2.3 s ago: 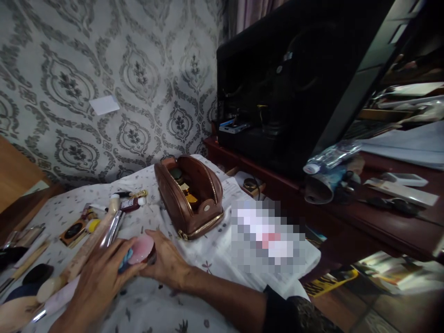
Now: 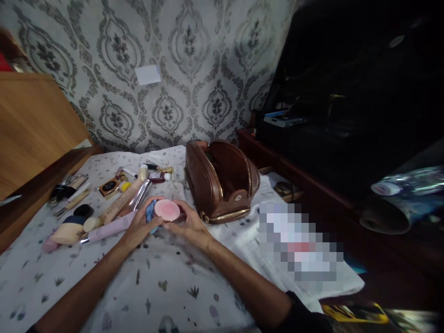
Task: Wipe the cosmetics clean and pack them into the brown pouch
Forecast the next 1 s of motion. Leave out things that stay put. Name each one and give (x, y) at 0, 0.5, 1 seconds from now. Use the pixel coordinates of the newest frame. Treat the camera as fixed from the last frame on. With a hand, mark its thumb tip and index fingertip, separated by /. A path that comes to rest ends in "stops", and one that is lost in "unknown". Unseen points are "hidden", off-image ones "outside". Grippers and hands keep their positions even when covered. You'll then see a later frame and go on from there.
left hand: (163, 215)/(163, 201) (154, 202)/(163, 202) (167, 223)/(166, 194)
right hand: (161, 227)/(169, 201) (157, 235)/(161, 207) (170, 207)/(167, 211)

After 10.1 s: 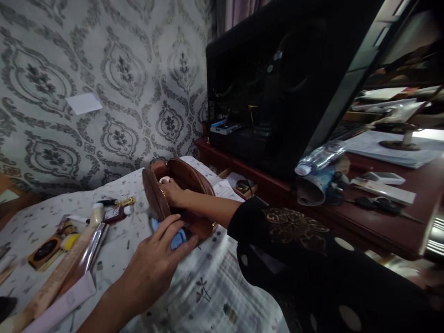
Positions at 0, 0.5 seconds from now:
right hand: (158, 197)/(157, 196) (179, 177)/(179, 185)

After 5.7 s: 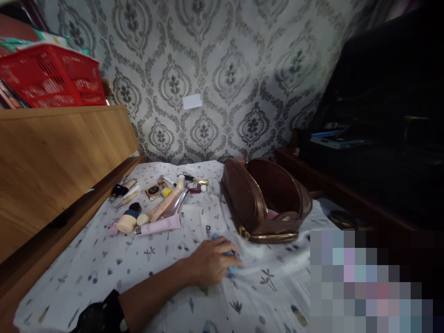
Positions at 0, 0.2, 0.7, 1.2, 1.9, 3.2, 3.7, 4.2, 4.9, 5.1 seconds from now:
blue wiping cloth: (229, 260) (229, 260) (228, 260) (211, 240) (192, 218) (195, 188) (199, 235) (207, 211) (215, 218) (215, 223)
dark red bottle with white cap: (196, 188) (196, 188) (196, 188) (196, 188) (196, 188) (198, 186) (218, 220) (219, 219) (223, 207) (223, 210)

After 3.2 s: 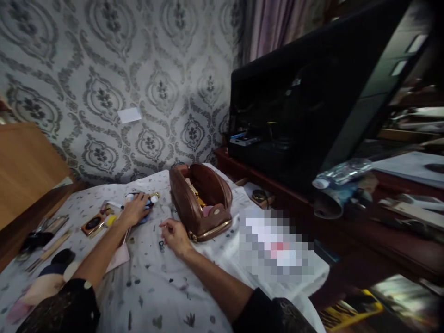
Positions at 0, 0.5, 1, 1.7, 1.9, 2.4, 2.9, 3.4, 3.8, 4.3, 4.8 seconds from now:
blue wiping cloth: (145, 204) (149, 257) (152, 228) (163, 232) (164, 236) (154, 236) (149, 238) (137, 242) (142, 249) (139, 246) (155, 191)
dark red bottle with white cap: (146, 202) (164, 233) (164, 232) (169, 218) (169, 221) (167, 228) (162, 236) (153, 235) (151, 229) (145, 230) (168, 185)
left hand: (148, 206)/(151, 197) (158, 228)/(158, 221) (155, 225)/(149, 207) (164, 248)/(174, 230) (163, 249)/(174, 238) (165, 239)/(154, 222) (159, 232)/(157, 229) (142, 222)/(145, 226) (141, 222)/(144, 231) (132, 217)/(136, 230) (159, 175)/(162, 180)
right hand: (162, 229)/(157, 227) (158, 220)/(156, 218) (159, 218)/(158, 219) (165, 213)/(164, 216) (166, 212)/(164, 217) (164, 214)/(167, 217) (159, 221)/(163, 220) (161, 219)/(163, 218) (158, 222)/(162, 218) (153, 221)/(154, 217) (180, 168)/(180, 176)

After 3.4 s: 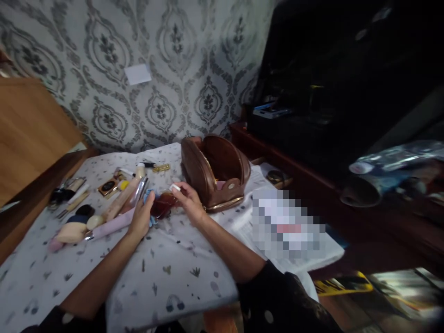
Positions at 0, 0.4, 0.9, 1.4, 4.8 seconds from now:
blue wiping cloth: (148, 207) (153, 214) (150, 211) (166, 160) (178, 182)
dark red bottle with white cap: (164, 203) (163, 197) (157, 197) (180, 154) (207, 148)
left hand: (153, 190)/(155, 194) (152, 190)/(155, 198) (143, 184)/(147, 196) (171, 143)/(174, 149) (174, 187)/(184, 174)
right hand: (171, 188)/(173, 188) (169, 191)/(173, 188) (164, 189)/(165, 186) (197, 134)/(196, 144) (201, 137)/(202, 139)

